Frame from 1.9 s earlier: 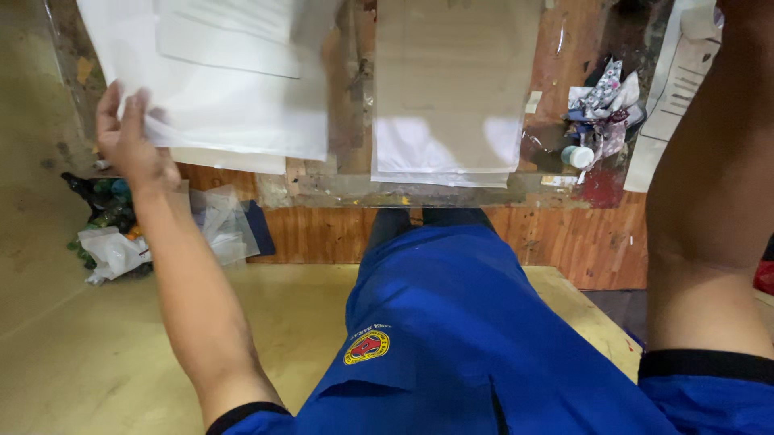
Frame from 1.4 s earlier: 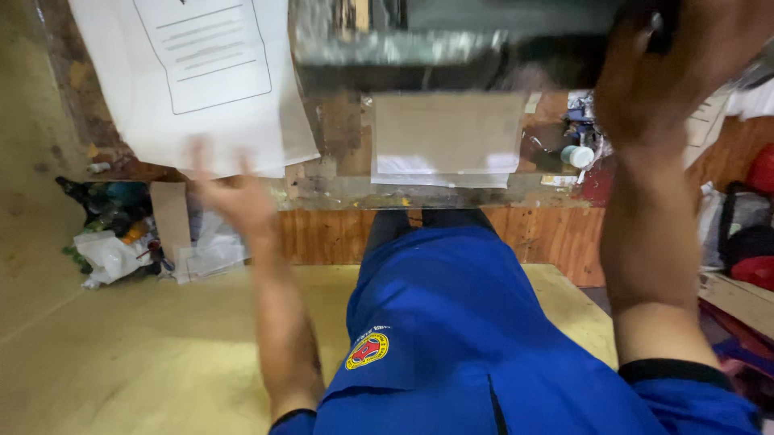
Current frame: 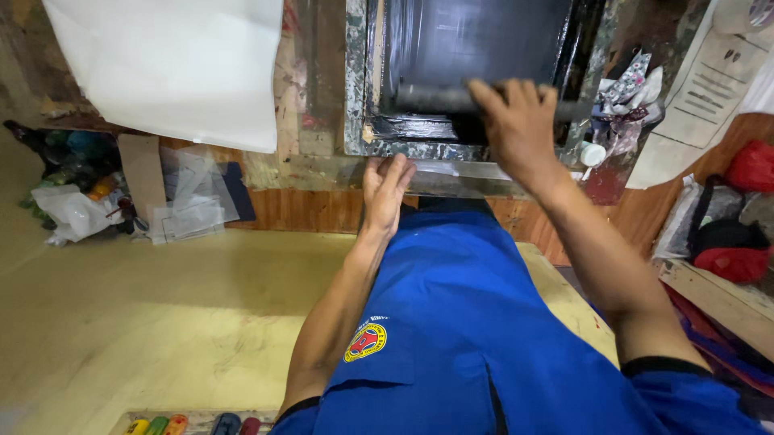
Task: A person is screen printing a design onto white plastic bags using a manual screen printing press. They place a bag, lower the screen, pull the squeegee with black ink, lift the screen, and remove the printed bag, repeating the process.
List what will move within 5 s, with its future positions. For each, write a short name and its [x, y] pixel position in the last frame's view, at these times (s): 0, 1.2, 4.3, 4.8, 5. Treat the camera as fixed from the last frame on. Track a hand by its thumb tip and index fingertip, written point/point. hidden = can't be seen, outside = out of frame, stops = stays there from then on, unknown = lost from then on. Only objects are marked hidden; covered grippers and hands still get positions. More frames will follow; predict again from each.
left hand: [400, 159]/[392, 151] [400, 167]/[389, 161] [496, 97]/[491, 39] [499, 95]/[487, 38] [496, 95]/[475, 47]
right hand: [494, 101]/[470, 75] outside unknown

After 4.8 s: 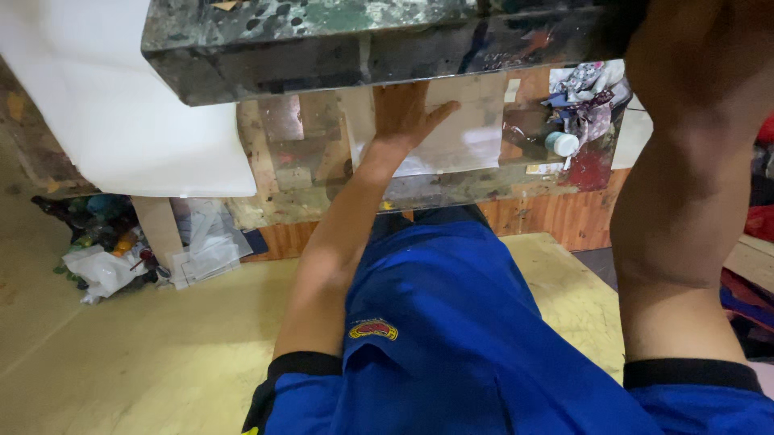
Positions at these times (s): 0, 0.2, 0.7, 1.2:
screen printing frame: hidden hidden [437, 63] [415, 76]
ink-stained squeegee: hidden hidden [491, 110] [438, 123]
left hand: [457, 104]/[433, 53] [454, 104]/[425, 63] [379, 237]/[343, 188] [365, 183]/[363, 179]

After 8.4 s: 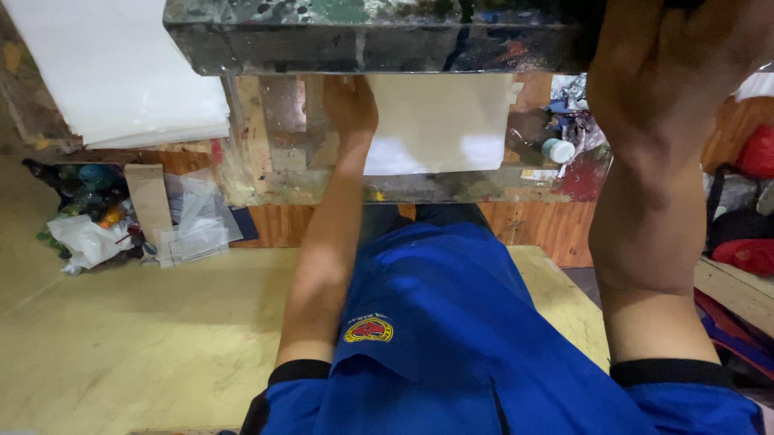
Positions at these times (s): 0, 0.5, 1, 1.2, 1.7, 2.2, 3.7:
screen printing frame: hidden hidden [425, 47] [454, 42] [469, 26] [451, 26] [433, 64]
left hand: [354, 67]/[346, 54] [366, 57]/[355, 59] [383, 105]/[362, 122] [390, 192]/[362, 169] [446, 88]/[421, 41] [444, 95]/[399, 108] [376, 169]/[374, 162]

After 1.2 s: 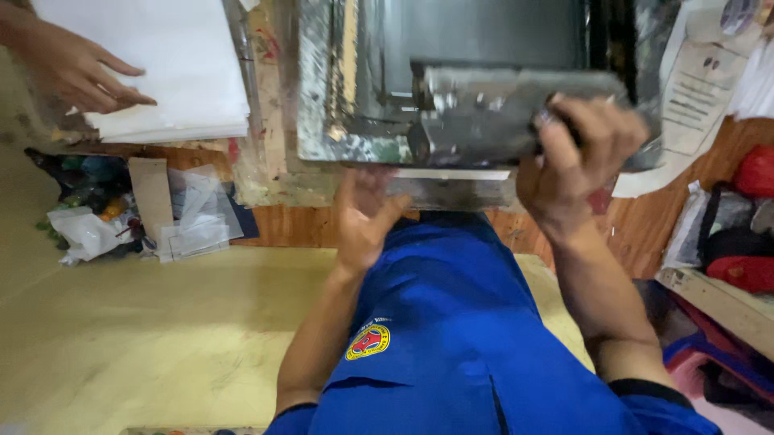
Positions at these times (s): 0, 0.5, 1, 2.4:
screen printing frame: [474, 54] [490, 40] [471, 39] [450, 74]
left hand: [406, 198]/[380, 174] [460, 98]/[438, 51] [457, 104]/[412, 115] [388, 174]/[386, 166]
right hand: [551, 136]/[545, 122] [683, 24]/[682, 39] [713, 11]/[688, 47] unknown

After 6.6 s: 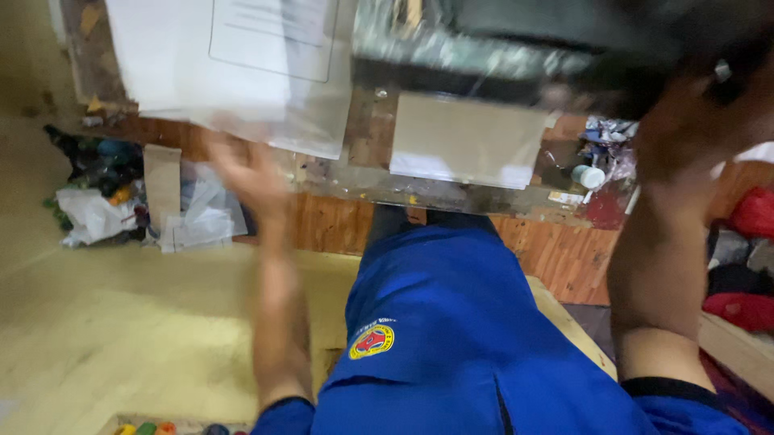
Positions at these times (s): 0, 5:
left hand: [256, 129]/[214, 118] [510, 122]/[504, 62]

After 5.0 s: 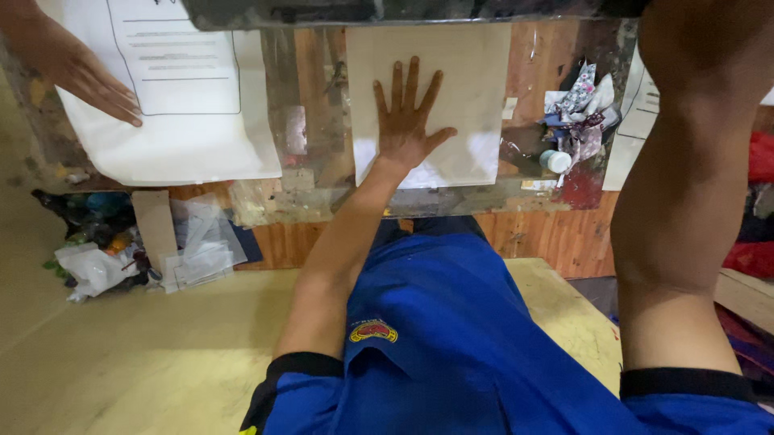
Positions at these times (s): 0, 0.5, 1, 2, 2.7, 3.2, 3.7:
screen printing frame: hidden hidden [423, 64] [402, 102] [378, 92] stops
ink-stained squeegee: hidden hidden hidden [497, 82] [446, 62] [428, 55] [425, 140]
left hand: [460, 130]/[440, 74] [462, 122]/[439, 65] [451, 149]/[412, 152] [414, 201]/[387, 176] [369, 198]/[362, 186] [367, 194]/[363, 185] [366, 189]/[365, 191]

